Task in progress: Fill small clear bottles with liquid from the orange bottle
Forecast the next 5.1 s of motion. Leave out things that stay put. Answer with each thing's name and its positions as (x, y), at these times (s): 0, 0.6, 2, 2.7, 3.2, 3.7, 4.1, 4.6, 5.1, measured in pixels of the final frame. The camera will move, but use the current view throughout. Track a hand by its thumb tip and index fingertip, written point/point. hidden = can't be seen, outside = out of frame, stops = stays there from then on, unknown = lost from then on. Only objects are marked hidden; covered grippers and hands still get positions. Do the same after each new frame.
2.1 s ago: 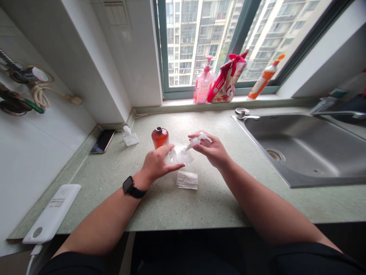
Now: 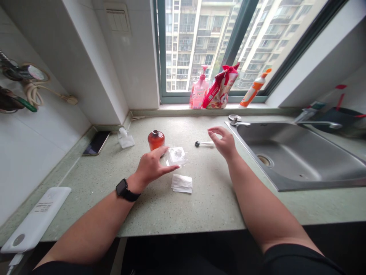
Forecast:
orange bottle: (156, 141) (156, 141) (164, 146) (167, 150) stops
small clear square bottle: (176, 157) (177, 151) (190, 137) (190, 139) (190, 138) stops
left hand: (179, 167)/(170, 150) (171, 161)/(161, 139) (165, 156)/(161, 138) (171, 160)/(165, 140) stops
right hand: (207, 133)/(206, 133) (182, 162)/(179, 146) (189, 146)/(195, 129) (189, 147)/(192, 129) (191, 147)/(193, 129) (192, 145)/(194, 128) stops

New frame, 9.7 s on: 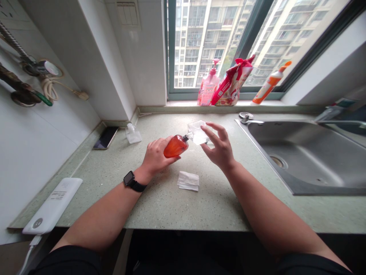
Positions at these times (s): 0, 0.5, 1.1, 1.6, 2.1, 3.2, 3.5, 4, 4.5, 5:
right hand: (203, 141)/(202, 126) (204, 141)/(201, 127) (204, 141)/(201, 127) (204, 142)/(200, 127) (203, 142)/(199, 127) (205, 141)/(200, 126) (203, 141)/(200, 126) (196, 145)/(200, 126) stops

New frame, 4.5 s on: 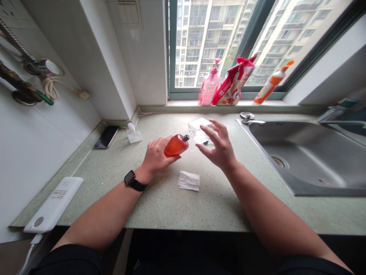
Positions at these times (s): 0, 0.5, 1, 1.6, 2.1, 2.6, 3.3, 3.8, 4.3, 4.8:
small clear square bottle: (200, 131) (200, 130) (201, 130) (201, 129) (201, 129) (200, 127) (196, 124) (194, 123) (192, 121) (189, 120)
right hand: (198, 144)/(201, 126) (198, 144)/(200, 126) (198, 144)/(211, 121) (197, 144)/(214, 121) (198, 144)/(213, 120) (198, 142)/(210, 117) (196, 139)/(205, 113) (195, 137)/(200, 111) (194, 136)/(197, 109) (193, 135)/(193, 107)

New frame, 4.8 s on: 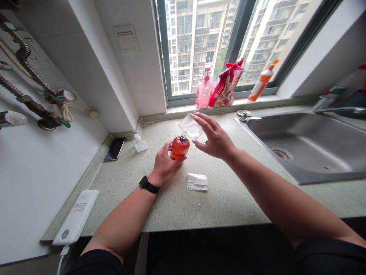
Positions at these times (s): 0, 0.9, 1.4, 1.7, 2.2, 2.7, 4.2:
small clear square bottle: (190, 126) (187, 124) (184, 122) (182, 122) (178, 122) (175, 122) (168, 122)
left hand: (187, 158)/(175, 142) (186, 157)/(173, 141) (185, 156)/(172, 141) (185, 156)/(172, 140) (184, 155)/(171, 140) (183, 154)/(170, 139) (181, 152)/(168, 138)
right hand: (195, 139)/(192, 115) (194, 136)/(186, 113) (193, 135)/(181, 112) (192, 134)/(178, 112) (190, 132)/(172, 112) (188, 132)/(168, 112) (181, 131)/(157, 119)

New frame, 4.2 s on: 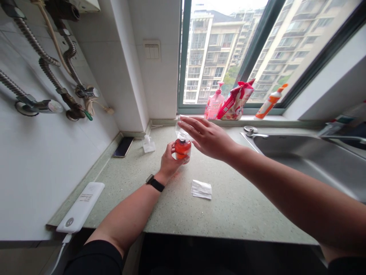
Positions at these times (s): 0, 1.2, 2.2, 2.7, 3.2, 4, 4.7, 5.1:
small clear square bottle: (184, 128) (177, 130) (175, 131) (174, 131) (174, 131) (187, 130) (202, 134) (206, 140)
right hand: (194, 137)/(175, 123) (191, 139)/(168, 128) (186, 138)/(163, 130) (185, 138)/(163, 130) (185, 138)/(162, 130) (197, 141)/(185, 119) (202, 147)/(207, 124) (207, 149)/(212, 134)

